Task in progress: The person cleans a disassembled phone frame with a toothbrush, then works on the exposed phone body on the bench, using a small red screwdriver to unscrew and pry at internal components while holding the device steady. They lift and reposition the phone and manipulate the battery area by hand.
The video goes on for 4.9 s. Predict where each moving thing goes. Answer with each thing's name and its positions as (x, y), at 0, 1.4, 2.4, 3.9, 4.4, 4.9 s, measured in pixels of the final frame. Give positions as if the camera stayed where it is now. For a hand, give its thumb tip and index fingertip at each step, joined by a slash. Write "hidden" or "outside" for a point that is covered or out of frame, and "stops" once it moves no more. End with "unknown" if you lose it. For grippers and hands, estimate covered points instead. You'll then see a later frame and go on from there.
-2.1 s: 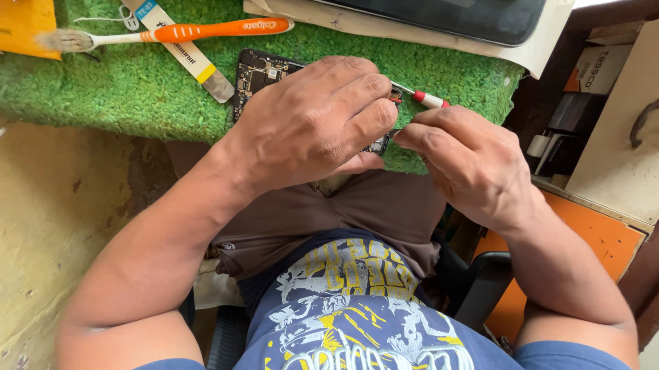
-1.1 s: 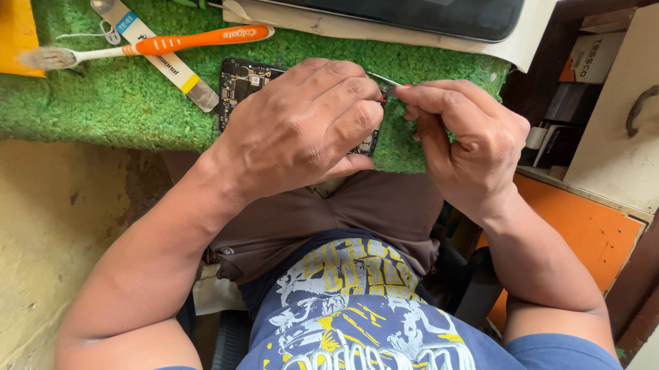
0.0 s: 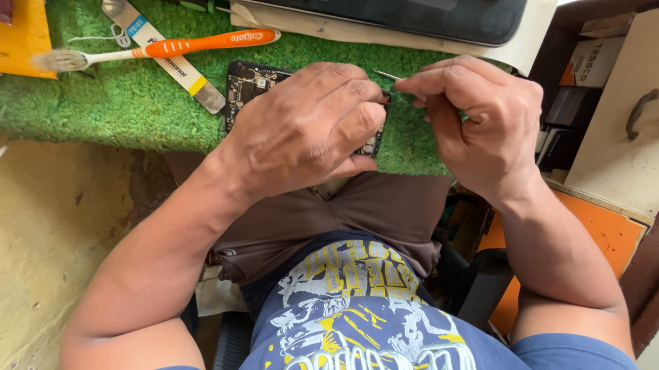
opened black phone body: (303, 109) (303, 109) (302, 111) (292, 115) stops
thin flat metal pry tool: (395, 87) (398, 92) (398, 98) (386, 98) (397, 111) (401, 103)
left hand: (365, 162)/(368, 113) (364, 166)/(362, 117) (365, 163)/(360, 118) (347, 165)/(343, 130) (348, 170)/(352, 125) (351, 170)/(351, 126)
right hand: (437, 88)/(408, 85) (424, 86)/(402, 81) (416, 93)/(399, 94) (409, 98)/(401, 86) (412, 118)/(410, 108) (414, 116)/(416, 106)

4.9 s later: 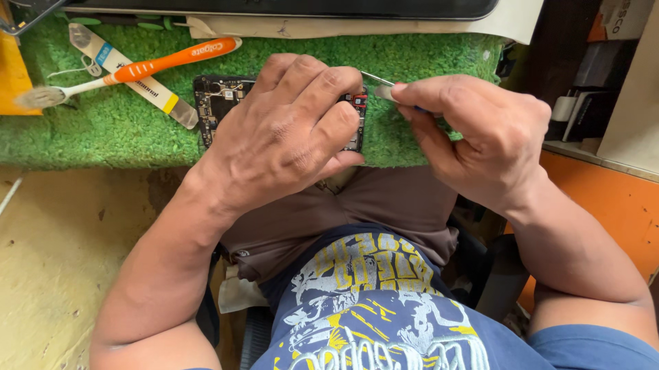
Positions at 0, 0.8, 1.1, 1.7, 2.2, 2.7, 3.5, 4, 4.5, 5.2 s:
opened black phone body: (279, 117) (288, 113) stops
thin flat metal pry tool: (387, 92) (388, 121) (389, 129) (394, 145) (396, 141) hidden hidden hidden hidden hidden
left hand: (348, 165)/(338, 123) (352, 161)/(350, 112) (356, 162)/(357, 111) (363, 145)/(362, 120) (361, 141)/(354, 122) (380, 134)/(382, 100) (375, 130)/(393, 79) (368, 127)/(387, 71) (366, 125)/(380, 69) (365, 129)/(361, 70)
right hand: (404, 104)/(402, 94) (403, 126)/(404, 121) (401, 132)/(401, 127) (396, 159)/(385, 151) (407, 137)/(404, 134) (417, 122)/(406, 125) (427, 116)/(405, 110) (414, 106)/(401, 107) (414, 114)/(394, 104) (418, 107)/(392, 96)

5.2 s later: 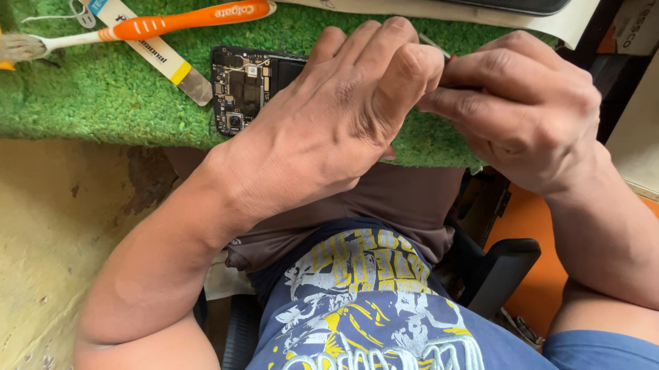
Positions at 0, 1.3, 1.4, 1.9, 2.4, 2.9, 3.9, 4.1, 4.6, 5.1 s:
thin flat metal pry tool: hidden (423, 108) (434, 110) (423, 121) (396, 138) (394, 135) (389, 155) (392, 152) (400, 145) (396, 143)
left hand: (387, 121)/(409, 57) (382, 156)/(433, 60) (387, 152)/(438, 59) (401, 122)/(437, 54) (384, 137)/(424, 67) (371, 145)/(420, 68) (349, 153)/(377, 77) (354, 151)/(376, 76) (358, 150)/(377, 73) (375, 143)/(399, 102)
right hand: (446, 103)/(422, 90) (454, 117)/(423, 117) (456, 116)/(430, 118) (434, 134)/(420, 133) (400, 147)/(397, 139) (408, 142)/(401, 136) (402, 164)/(399, 160) (402, 160)/(398, 157) (404, 152)/(403, 148) (407, 155)/(404, 150)

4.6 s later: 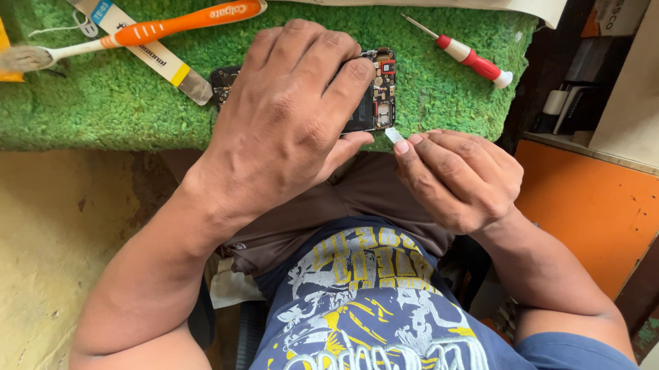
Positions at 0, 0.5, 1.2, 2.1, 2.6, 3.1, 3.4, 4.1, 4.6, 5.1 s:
opened black phone body: (304, 100) (302, 98) (295, 106) (305, 114) (308, 115) (311, 114) (311, 114) (307, 111) stops
thin flat metal pry tool: (395, 136) (392, 135) (380, 139) (385, 139) (384, 138) (409, 118) (414, 111) (402, 83) (397, 82) (396, 90)
left hand: (355, 143)/(368, 65) (372, 136)/(391, 93) (362, 143)/(384, 100) (366, 157)/(401, 103) (370, 154)/(409, 95) (373, 143)/(395, 98) (374, 142)/(394, 99) (364, 155)/(374, 85) stops
right hand: (400, 143)/(399, 138) (404, 146)/(400, 140) (393, 153)/(391, 142) (401, 153)/(399, 140) (404, 151)/(398, 139) (422, 130)/(428, 109) (424, 124)/(433, 103) (419, 96)/(419, 81) (418, 93)/(414, 82) (427, 102)/(413, 90)

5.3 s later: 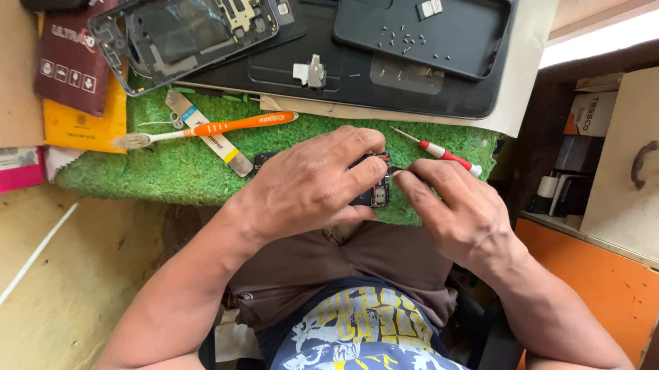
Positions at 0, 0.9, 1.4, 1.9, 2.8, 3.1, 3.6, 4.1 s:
thin flat metal pry tool: (393, 172) (401, 151) (393, 155) (394, 152) (404, 159) (405, 156) (405, 154) (416, 174)
left hand: (366, 216)/(378, 168) (368, 218)/(379, 167) (365, 221)/(370, 172) (365, 218)/(372, 176) (369, 213)/(388, 179) (373, 210)/(392, 180) (368, 209)/(396, 164) (357, 217)/(393, 161)
right hand: (420, 191)/(401, 171) (433, 160)/(413, 151) (430, 165)/(405, 153) (425, 160)/(404, 149) (424, 146)/(406, 152) (421, 147)/(404, 152) (420, 148)/(413, 145) (428, 178)/(427, 169)

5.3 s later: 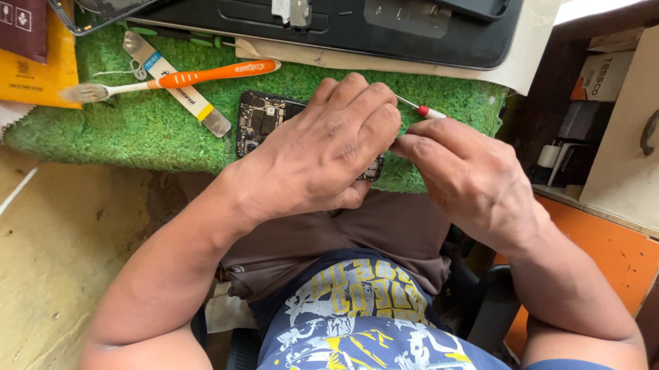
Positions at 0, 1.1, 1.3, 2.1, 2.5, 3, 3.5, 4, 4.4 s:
opened black phone body: (312, 136) (316, 135) (316, 135) (327, 130) (332, 128) (328, 128) (312, 132) (309, 133) (306, 134)
thin flat metal pry tool: (396, 140) (404, 131) (401, 140) (401, 154) (407, 153) hidden hidden hidden hidden
left hand: (357, 187)/(398, 113) (361, 185)/(399, 114) (360, 186)/(398, 117) (372, 181)/(415, 109) (381, 153)/(419, 108) (367, 177)/(392, 114) (346, 180)/(369, 159) (342, 180)/(361, 160) (343, 179)/(357, 160)
right hand: (421, 157)/(397, 140) (421, 141)/(401, 134) (421, 139)/(409, 142) (420, 155)/(410, 160) (428, 151)/(413, 155) (431, 155)/(411, 147) (430, 165)/(412, 157) (420, 169)/(403, 165) (401, 169)/(407, 166)

